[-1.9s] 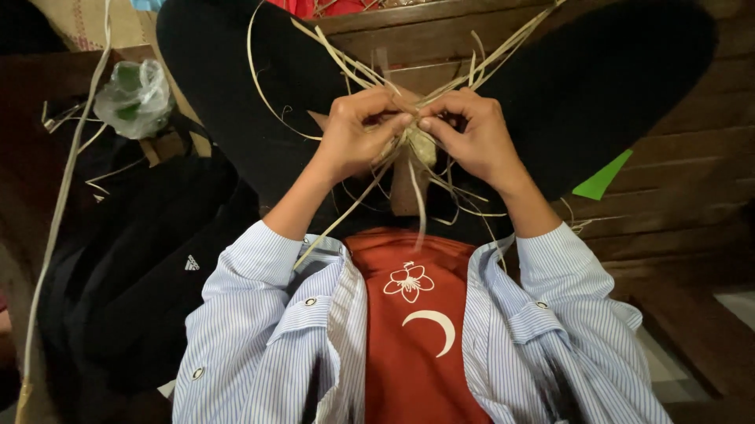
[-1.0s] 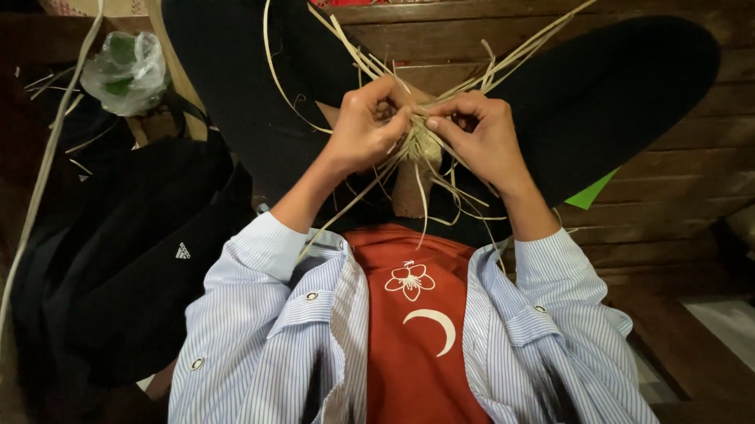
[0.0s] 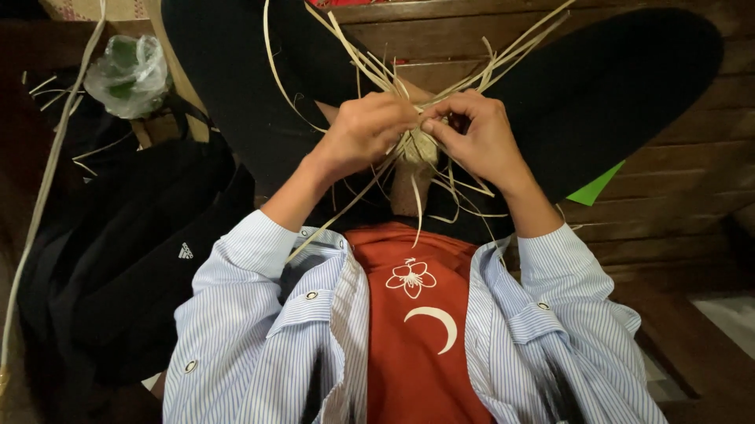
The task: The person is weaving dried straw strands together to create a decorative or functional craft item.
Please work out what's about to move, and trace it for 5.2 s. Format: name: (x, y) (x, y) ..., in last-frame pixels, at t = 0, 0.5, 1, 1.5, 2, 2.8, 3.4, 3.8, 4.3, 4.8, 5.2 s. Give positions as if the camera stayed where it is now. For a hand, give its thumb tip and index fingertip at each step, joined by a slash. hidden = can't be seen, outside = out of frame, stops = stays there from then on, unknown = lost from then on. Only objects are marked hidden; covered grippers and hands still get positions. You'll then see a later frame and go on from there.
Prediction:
woven straw craft with loose strands: (418, 144) (414, 146) (414, 151) (398, 150) (393, 148) (389, 132) (404, 140) (399, 144) (408, 142) (413, 143) (416, 142)
left hand: (412, 119)/(420, 121) (402, 124)/(402, 134) (410, 157)/(392, 162) (309, 133)/(303, 126) (211, 148)/(208, 147) (230, 101)/(181, 96) (246, 193)/(239, 146) (370, 167)/(370, 161) (408, 126)/(401, 124) (414, 138)/(405, 135) (409, 136)/(407, 135)
right hand: (424, 128)/(426, 116) (420, 126)/(420, 120) (423, 133)/(421, 129) (416, 123)/(420, 119) (415, 130)/(416, 124) (412, 107)/(412, 107) (418, 116)/(419, 106) (416, 117)/(416, 105) (412, 123)/(414, 106) (413, 129)/(416, 110) (414, 126)/(411, 116)

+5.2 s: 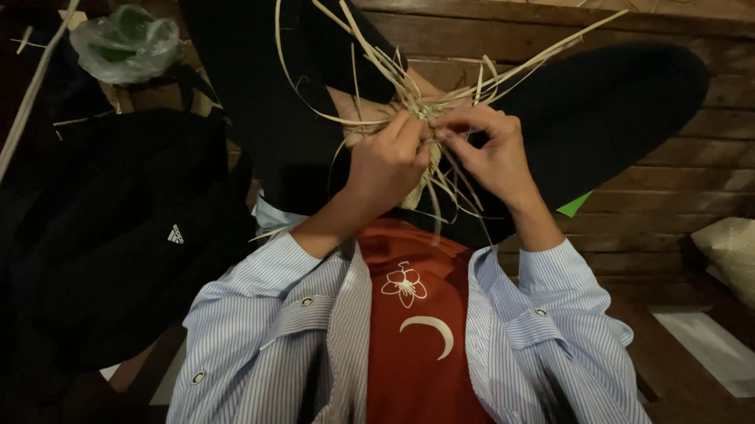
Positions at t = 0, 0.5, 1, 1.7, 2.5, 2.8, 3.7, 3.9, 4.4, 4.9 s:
woven straw craft with loose strands: (431, 148) (421, 146) (415, 144) (415, 144) (413, 156) (416, 160) (430, 155) (429, 151) (417, 206) (442, 266)
left hand: (423, 141)/(422, 141) (435, 140)/(419, 118) (395, 160)/(409, 142) (386, 151)/(399, 148) (404, 123)/(419, 110) (437, 125)/(422, 129) (425, 134)/(418, 136) (422, 135)/(419, 135) (444, 177)/(440, 175) (469, 236)/(469, 235)
right hand: (431, 132)/(429, 123) (433, 133)/(428, 123) (439, 130)/(439, 122) (436, 129)/(438, 122) (427, 129)/(429, 127) (432, 137)/(434, 115) (436, 138)/(438, 116) (438, 136)/(443, 113) (445, 188)/(448, 160) (475, 242)/(472, 234)

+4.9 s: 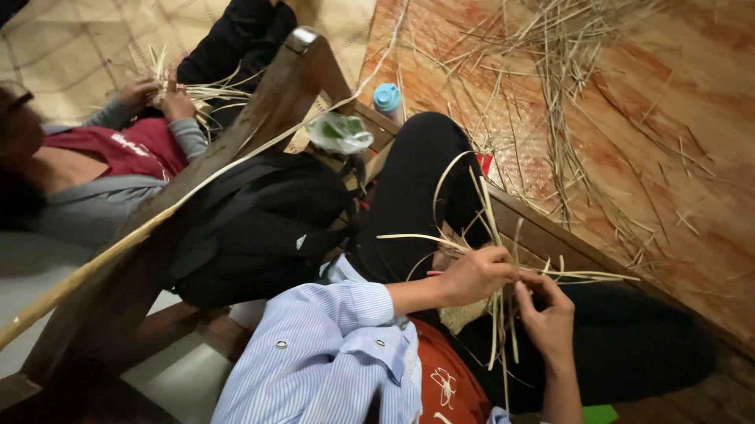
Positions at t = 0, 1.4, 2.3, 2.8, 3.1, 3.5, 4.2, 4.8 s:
woven straw craft with loose strands: (481, 302) (474, 169) (476, 168) (479, 168) (480, 167) (477, 166) stops
left hand: (514, 278)/(514, 277) (480, 181)/(462, 172) (480, 181)/(467, 172) (481, 181)/(469, 170) stops
right hand: (518, 285)/(516, 276) (493, 171)/(484, 167) (485, 179)/(479, 174) (483, 175)/(488, 173) (484, 174)/(491, 172) (479, 174)/(485, 171) (491, 175)/(485, 168) (478, 184)/(479, 178)

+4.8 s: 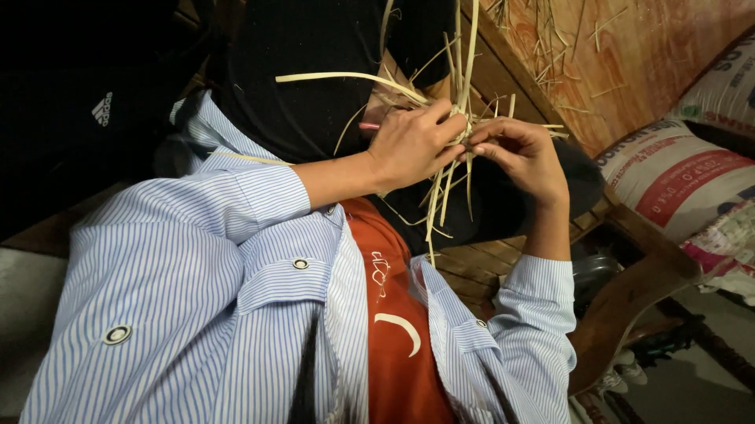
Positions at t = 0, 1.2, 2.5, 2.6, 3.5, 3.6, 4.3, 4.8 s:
left hand: (459, 148)/(459, 129) (461, 150)/(460, 130) (461, 153)/(457, 134) (463, 153)/(457, 135) (461, 151)/(456, 136) (462, 153)/(458, 137) (463, 160)/(452, 150) (463, 162)/(448, 157)
right hand: (464, 152)/(467, 145) (469, 150)/(477, 149) (479, 151)/(476, 139) (480, 151)/(480, 139) (470, 151)/(478, 140) (470, 152)/(478, 141) (475, 163)/(480, 153) (472, 156)/(477, 145)

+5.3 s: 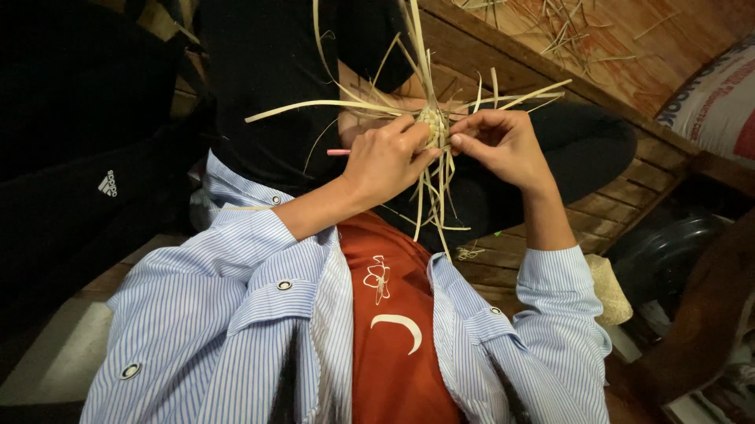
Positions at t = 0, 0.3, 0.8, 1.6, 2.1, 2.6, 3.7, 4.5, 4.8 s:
small pink-handled tool: (340, 152) (341, 152) (343, 150) (343, 169) hidden hidden hidden hidden hidden
left hand: (434, 152)/(413, 150) (435, 151)/(414, 152) (439, 155)/(416, 154) (417, 151)/(425, 150) (413, 156)/(423, 148) (412, 158)/(407, 147) (423, 160)/(423, 161) (421, 151)/(424, 153) (424, 182)/(433, 180)
right hand: (444, 142)/(446, 130) (441, 144)/(446, 128) (444, 148)/(448, 129) (445, 142)/(453, 121) (445, 140)/(458, 120) (445, 138)/(462, 120) (451, 136)/(476, 128) (454, 137)/(479, 129) (457, 137)/(482, 131)

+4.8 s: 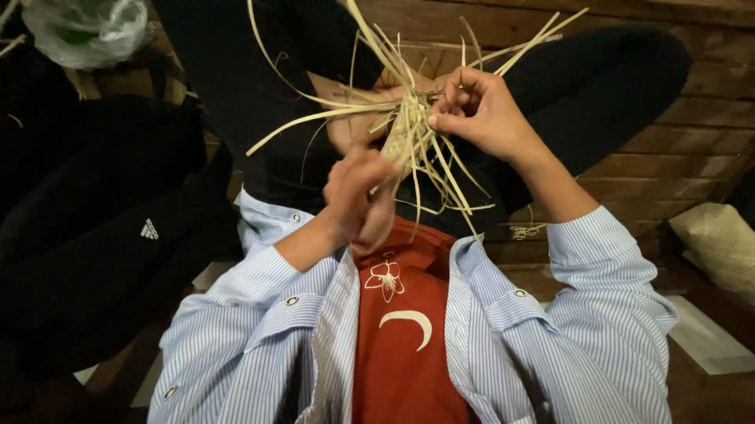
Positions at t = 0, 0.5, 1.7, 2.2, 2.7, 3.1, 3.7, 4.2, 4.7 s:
left hand: (387, 174)/(396, 170) (439, 160)/(435, 151) (413, 130)/(409, 131) (402, 132)/(399, 139) (404, 136)/(400, 135) (420, 123)/(404, 122) (433, 117)/(424, 107) (420, 128)/(414, 126) (400, 141)/(406, 147)
right hand: (428, 120)/(450, 107) (428, 121)/(446, 114) (420, 123)/(441, 110) (422, 132)/(428, 114) (426, 125)/(422, 98) (431, 124)/(433, 98) (425, 127)/(427, 112) (421, 121)/(423, 113) (409, 142)/(410, 137)

